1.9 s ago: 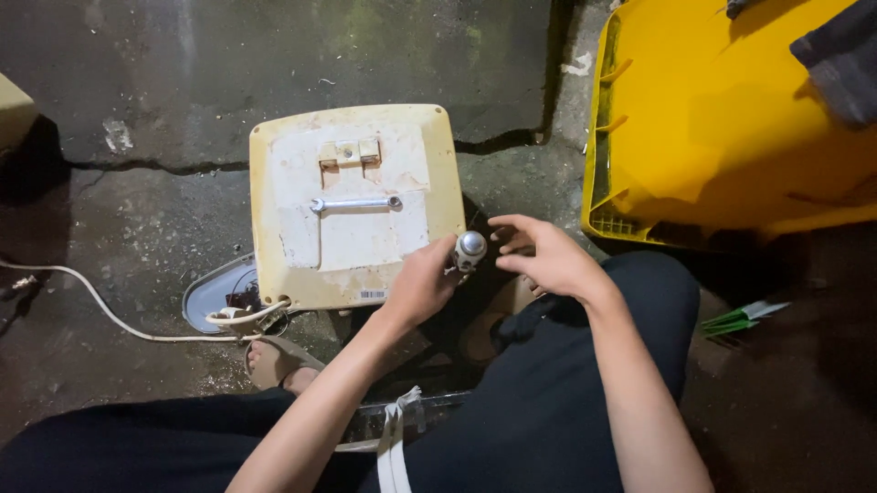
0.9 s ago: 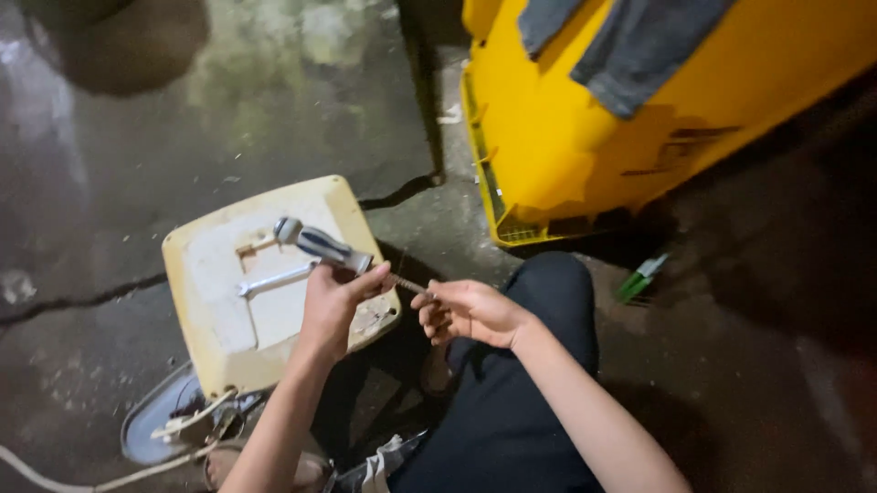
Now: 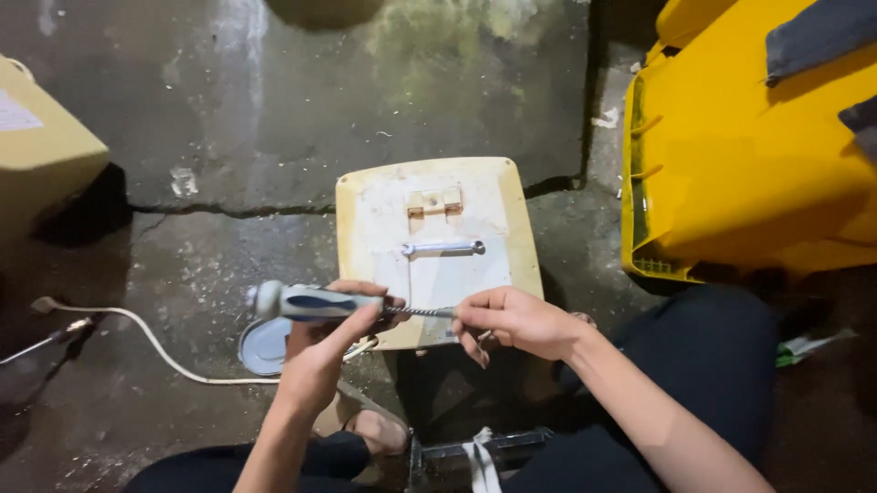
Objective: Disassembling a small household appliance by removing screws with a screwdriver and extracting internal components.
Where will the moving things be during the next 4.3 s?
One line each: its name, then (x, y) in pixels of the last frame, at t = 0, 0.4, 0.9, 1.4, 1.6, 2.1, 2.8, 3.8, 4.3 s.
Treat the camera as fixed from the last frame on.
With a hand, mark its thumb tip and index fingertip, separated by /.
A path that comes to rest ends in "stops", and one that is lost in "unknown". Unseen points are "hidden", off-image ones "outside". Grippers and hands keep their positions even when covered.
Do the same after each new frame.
grey and blue screwdriver: (349, 305) (208, 309) (153, 321) (91, 347) (89, 341) (105, 321) (263, 267) (435, 160) (468, 165)
left hand: (372, 310)/(381, 291) (216, 304)/(229, 285) (157, 312)/(172, 295) (82, 335)/(102, 323) (82, 329)/(105, 318) (107, 310)/(125, 302) (281, 258)/(272, 251) (463, 158)/(450, 154) (482, 186)/(473, 187)
right hand: (465, 314)/(456, 330) (514, 257)/(497, 264) (450, 277)/(432, 275) (315, 308)/(314, 299) (331, 312)/(332, 304) (288, 291)/(288, 283) (503, 204)/(493, 200) (479, 172)/(465, 159) (491, 169)/(471, 154)

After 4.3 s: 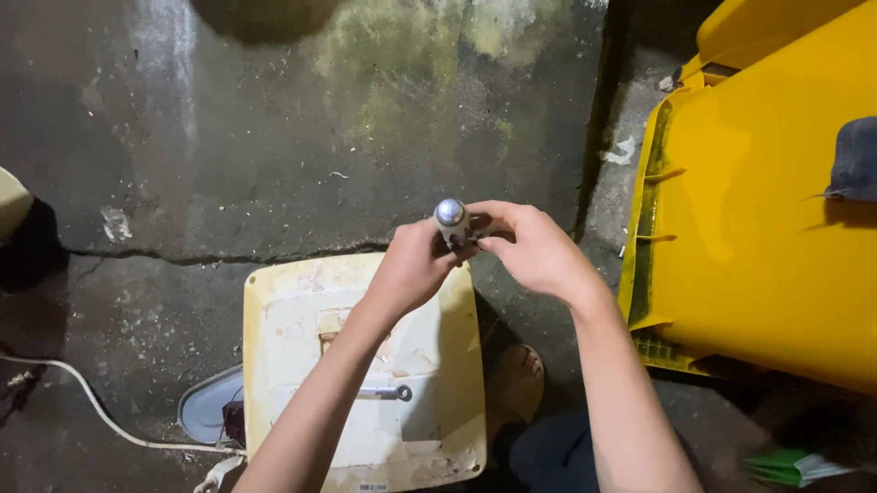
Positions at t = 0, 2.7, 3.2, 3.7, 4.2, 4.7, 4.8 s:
grey and blue screwdriver: (454, 226) (473, 222) (473, 216) (463, 221) (472, 219) (468, 221) (458, 214)
right hand: (482, 241)/(459, 210) (461, 239)/(462, 213) (461, 238)/(462, 205) (452, 245)/(454, 215) (456, 230)/(467, 207) (460, 242)/(459, 206) (450, 241)/(457, 199)

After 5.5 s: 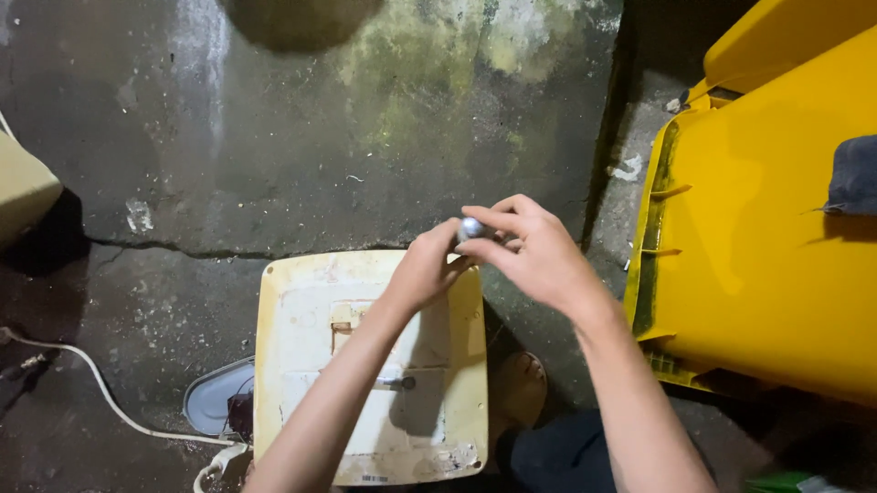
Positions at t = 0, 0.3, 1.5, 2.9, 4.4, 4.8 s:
grey and blue screwdriver: (470, 230) (463, 233) (475, 246) (468, 239) (470, 239) (463, 248)
left hand: (477, 259)/(467, 243) (476, 264)/(459, 252) (469, 269)/(476, 261) (472, 267)/(468, 251) (471, 271)/(473, 233) (467, 265)/(461, 249)
right hand: (473, 247)/(469, 213) (457, 244)/(456, 223) (472, 258)/(469, 230) (460, 251)/(466, 224) (456, 255)/(462, 218) (451, 263)/(452, 238)

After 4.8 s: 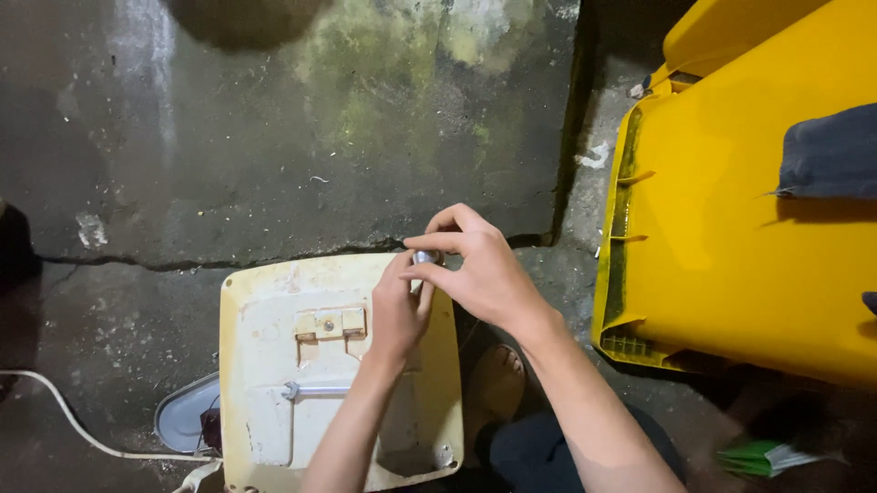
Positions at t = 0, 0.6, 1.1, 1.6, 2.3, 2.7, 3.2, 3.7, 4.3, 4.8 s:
left hand: (433, 272)/(426, 257) (421, 275)/(431, 259) (433, 258)/(425, 246) (441, 255)/(422, 260) (425, 273)/(426, 269) (433, 266)/(432, 255) (439, 282)/(441, 231) (439, 280)/(444, 237) (448, 280)/(437, 252) (448, 281)/(428, 259)
right hand: (410, 273)/(411, 248) (422, 266)/(407, 236) (414, 260)/(414, 232) (408, 259)/(412, 235) (407, 265)/(418, 241) (417, 267)/(416, 233) (426, 266)/(426, 221) (429, 269)/(418, 235) (423, 282)/(421, 234) (431, 279)/(429, 244)

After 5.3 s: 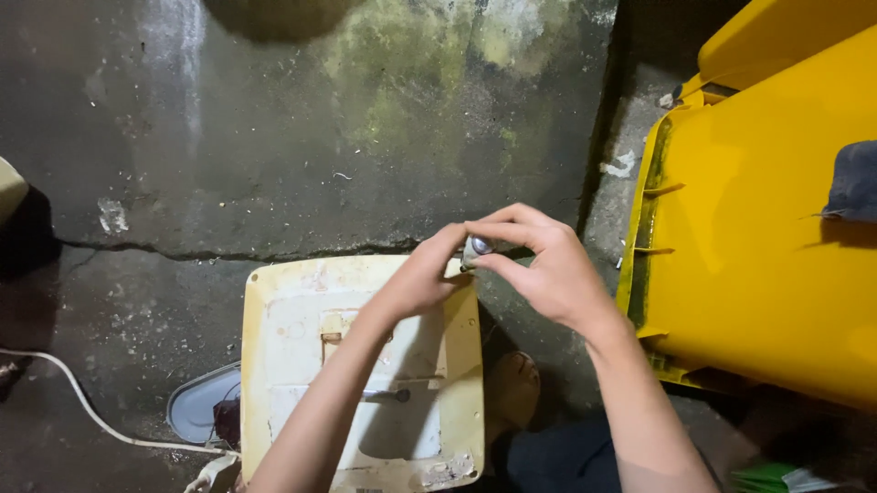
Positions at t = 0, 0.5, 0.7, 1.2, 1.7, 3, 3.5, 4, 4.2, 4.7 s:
left hand: (476, 282)/(481, 239) (477, 281)/(479, 262) (483, 279)/(484, 244) (477, 278)/(492, 234) (487, 273)/(471, 240) (485, 265)/(470, 232) (464, 265)/(477, 230) (465, 290)/(464, 231) (476, 277)/(466, 245) (467, 278)/(478, 237)
right hand: (476, 263)/(466, 232) (477, 276)/(458, 232) (473, 274)/(466, 242) (474, 276)/(458, 234) (463, 275)/(464, 232) (466, 266)/(466, 219) (471, 259)/(463, 222) (470, 268)/(462, 224) (471, 278)/(466, 226) (466, 277)/(461, 227)

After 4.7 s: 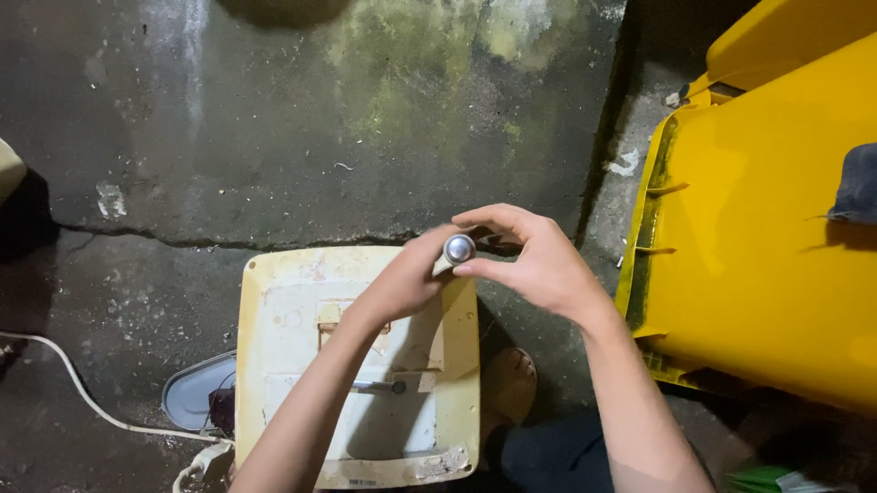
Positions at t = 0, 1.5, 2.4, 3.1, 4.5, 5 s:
grey and blue screwdriver: (458, 251) (468, 243) (378, 224) (240, 388) (28, 387) (268, 279)
small metal screw: hidden hidden (465, 311) (390, 423) hidden hidden
left hand: (461, 276)/(473, 235) (463, 272)/(474, 250) (405, 248)/(403, 242) (280, 417)/(289, 395) (82, 402)/(92, 384) (292, 288)/(300, 282)
right hand: (460, 275)/(456, 225) (467, 266)/(459, 227) (463, 239)/(421, 295) (364, 362)/(340, 394) (278, 367)/(281, 337) (359, 310)/(359, 288)

